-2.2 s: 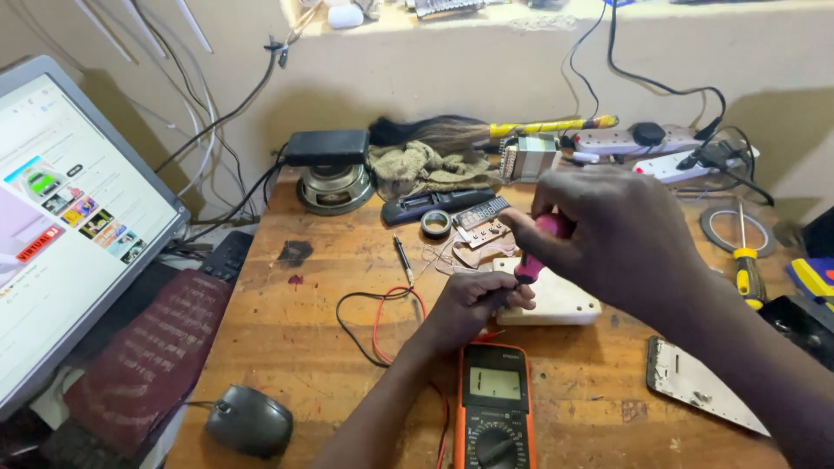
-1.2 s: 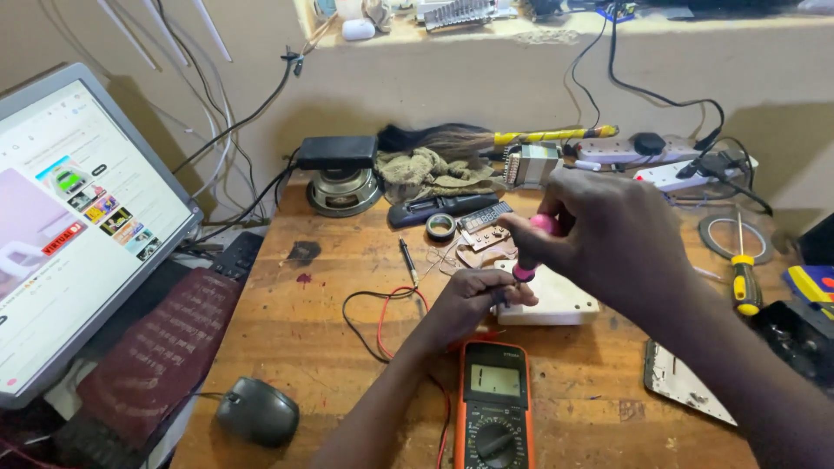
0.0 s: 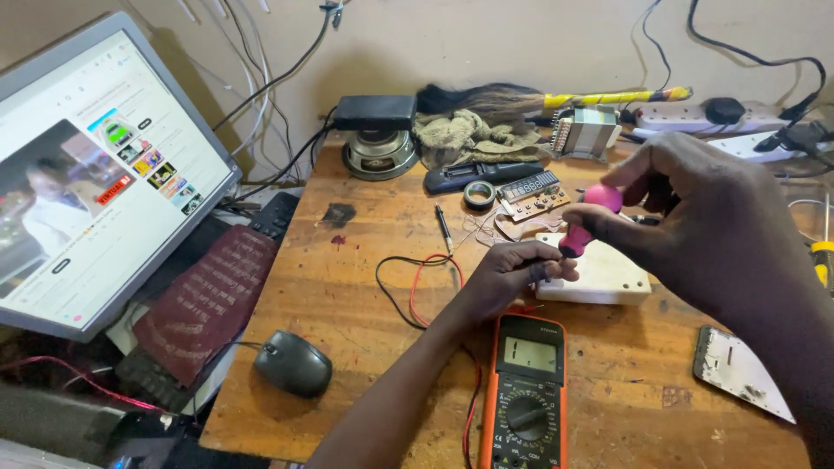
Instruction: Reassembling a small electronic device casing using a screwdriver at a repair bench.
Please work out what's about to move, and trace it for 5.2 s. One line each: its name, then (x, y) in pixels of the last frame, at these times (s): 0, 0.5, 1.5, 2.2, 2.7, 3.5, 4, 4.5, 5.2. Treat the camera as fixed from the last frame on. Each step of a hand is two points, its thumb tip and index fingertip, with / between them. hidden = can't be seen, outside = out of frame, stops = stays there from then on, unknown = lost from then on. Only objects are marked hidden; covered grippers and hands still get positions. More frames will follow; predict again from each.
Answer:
left hand: (558, 269)/(570, 263) (562, 269)/(565, 267) (563, 273)/(578, 269) (557, 266)/(566, 266) (567, 272)/(559, 268) (564, 269)/(571, 268) (566, 272)/(555, 269) (572, 272)/(560, 268) (575, 270)/(571, 270)
right hand: (579, 220)/(613, 196) (609, 227)/(578, 199) (556, 223)/(587, 198) (564, 223)/(596, 192) (558, 214)/(577, 171) (610, 212)/(583, 192) (603, 217)/(570, 173) (590, 221)/(602, 187) (605, 211)/(583, 181)

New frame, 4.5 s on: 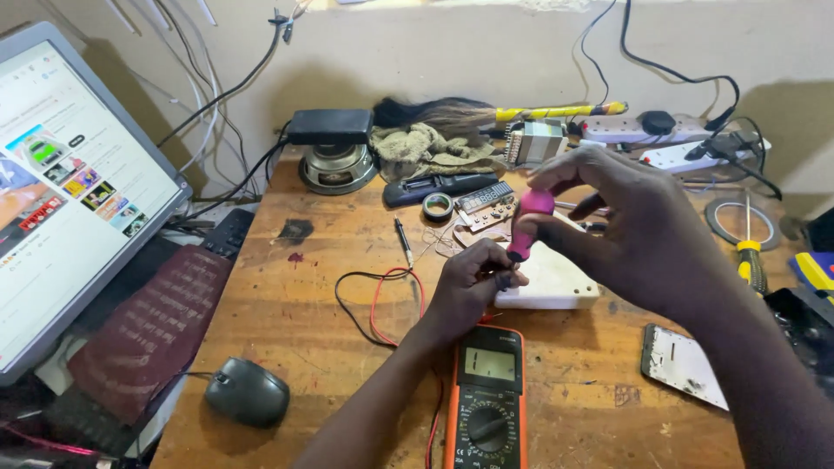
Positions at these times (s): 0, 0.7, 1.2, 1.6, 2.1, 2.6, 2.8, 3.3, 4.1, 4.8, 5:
pink and black screwdriver: (525, 232) (521, 232) (527, 245) (528, 227) (525, 241) (519, 239) (516, 242) (519, 246) (549, 238) (524, 236) (529, 233)
white plastic device casing: (547, 279) (550, 278) (550, 283) (549, 283) (540, 282) (530, 276) (523, 280) (519, 279) (524, 273) (516, 281) (519, 277)
left hand: (521, 278)/(508, 275) (522, 277)/(519, 276) (513, 277)/(520, 289) (527, 279)/(512, 276) (519, 307)/(521, 241) (523, 307)/(518, 243) (524, 309)/(515, 243) (519, 310)/(511, 247) (521, 310)/(512, 236) stops
right hand: (525, 230)/(535, 197) (538, 220)/(516, 192) (540, 240)/(505, 218) (509, 239)/(539, 203) (534, 236)/(504, 209) (522, 248)/(489, 195) (507, 249)/(502, 213) (524, 258)/(497, 228) (522, 233)/(577, 210) (498, 241)/(518, 199) (509, 241)/(522, 190)

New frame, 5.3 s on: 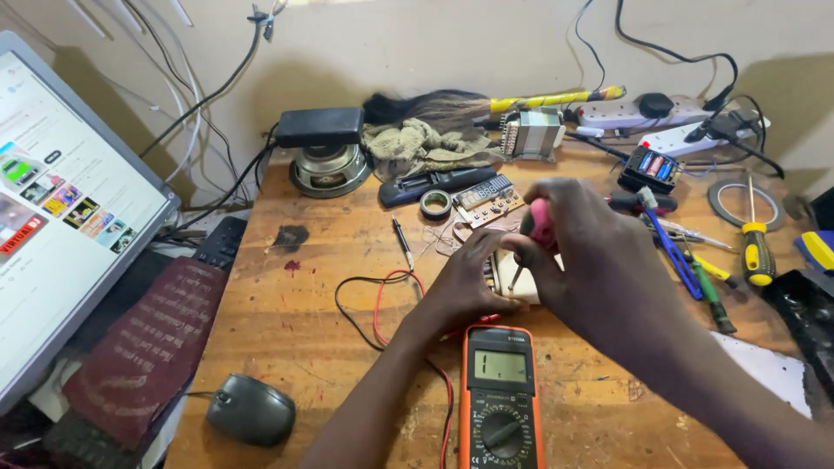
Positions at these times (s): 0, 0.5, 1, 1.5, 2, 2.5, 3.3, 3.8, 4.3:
pink and black screwdriver: (534, 234) (527, 237) (566, 235) (756, 267) (615, 327) (616, 313) stops
white plastic device casing: (523, 276) (524, 278) (525, 275) (546, 270) (544, 258) (550, 256) (521, 252) (534, 254) (535, 252)
left hand: (527, 309)/(515, 241) (525, 310)/(515, 238) (520, 313)/(513, 242) (528, 316)/(510, 234) (511, 299)/(510, 227) (537, 302)/(504, 220) (551, 298)/(506, 211) (552, 304)/(521, 223) (551, 303)/(521, 221)
right hand: (507, 242)/(538, 203) (534, 256)/(496, 206) (520, 232)/(570, 223) (753, 198)/(795, 182) (601, 267)/(597, 250) (595, 259)/(598, 218) (687, 257)/(677, 238) (669, 335)/(668, 322) (668, 334)/(668, 335)

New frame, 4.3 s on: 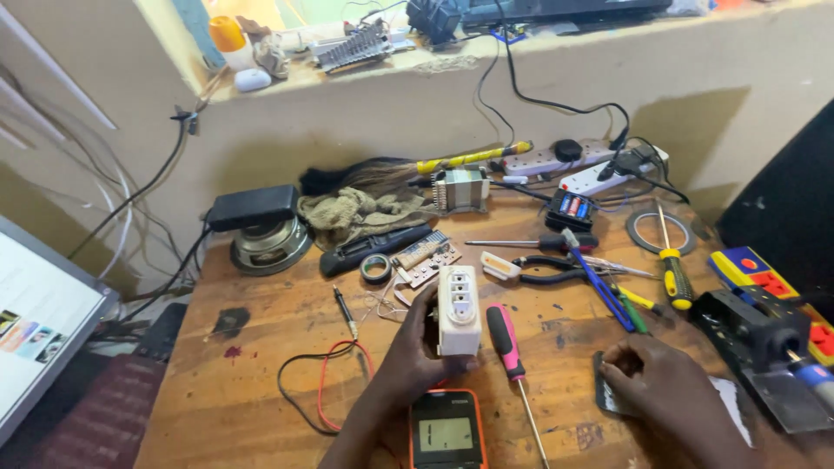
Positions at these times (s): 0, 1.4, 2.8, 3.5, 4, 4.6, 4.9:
white plastic device casing: (459, 310) (440, 320) (440, 316) (427, 317) (468, 336) (469, 337) (457, 344)
small white plastic cover: (499, 266) (493, 266) (465, 289) (486, 297) (508, 294) stops
left hand: (476, 362)/(445, 279) (448, 375)/(435, 283) (460, 360)/(419, 272) (450, 361)/(411, 274) (476, 384)/(471, 302) (481, 369)/(461, 295) (483, 311)/(487, 281)
right hand: (605, 370)/(606, 370) (491, 283)/(503, 252) (475, 313)/(466, 266) (499, 298)/(489, 285) (637, 323)/(623, 321) (635, 401)/(629, 397) (633, 406)/(632, 406)

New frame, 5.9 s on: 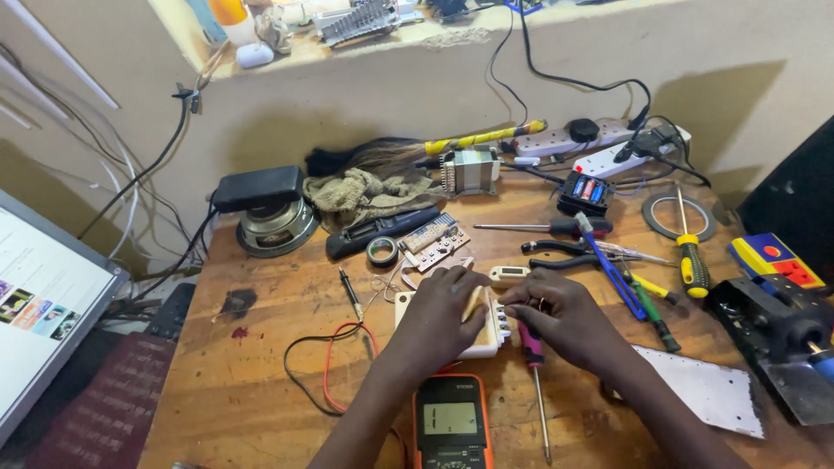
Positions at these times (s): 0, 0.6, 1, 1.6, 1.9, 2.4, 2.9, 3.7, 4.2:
pink and black screwdriver: (533, 356) (533, 356) (533, 356) (533, 356) (533, 356) (542, 351) (569, 288) (602, 269) (612, 268)
white plastic device casing: (463, 323) (452, 325) (452, 323) (454, 325) (452, 324) (452, 324) (449, 320) (442, 323) (421, 324)
left hand: (484, 309)/(490, 284) (481, 312)/(482, 289) (481, 314)/(482, 291) (482, 321)/(487, 301) (484, 323)/(490, 309) (483, 317)/(487, 303) (488, 342)/(473, 289) (479, 314)/(470, 289) (495, 306)/(487, 299)
right hand: (509, 307)/(504, 301) (506, 315)/(498, 303) (503, 319)/(497, 304) (501, 323)/(499, 309) (500, 312)/(498, 307) (539, 302)/(539, 301) (590, 270)/(606, 238) (637, 271)/(680, 241) (654, 268)/(693, 245)

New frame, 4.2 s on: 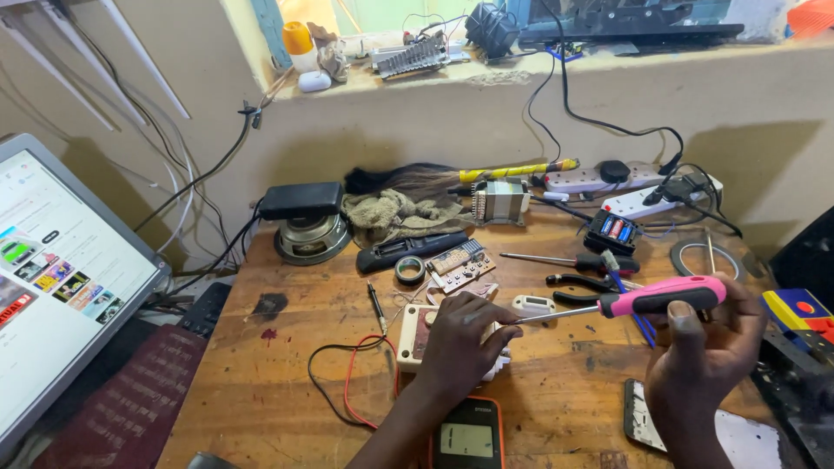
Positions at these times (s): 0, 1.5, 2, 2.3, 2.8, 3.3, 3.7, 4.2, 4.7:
pink and black screwdriver: (639, 301) (560, 279) (548, 282) (545, 276) (546, 279) (527, 270) (530, 274) (513, 262) (538, 284)
left hand: (519, 329)/(512, 321) (499, 337)/(497, 310) (512, 332)/(515, 315) (530, 330)/(517, 320) (502, 324)/(525, 324) (516, 318)/(500, 318) (533, 331)/(514, 312) (503, 311)/(525, 302) (530, 328)/(511, 322)
right hand: (680, 306)/(720, 287) (557, 286)/(599, 244) (544, 292)/(579, 250) (525, 292)/(573, 252) (541, 277)/(516, 255) (506, 269)/(506, 243) (509, 275)/(570, 256) (535, 256)/(512, 232) (503, 279)/(567, 261)

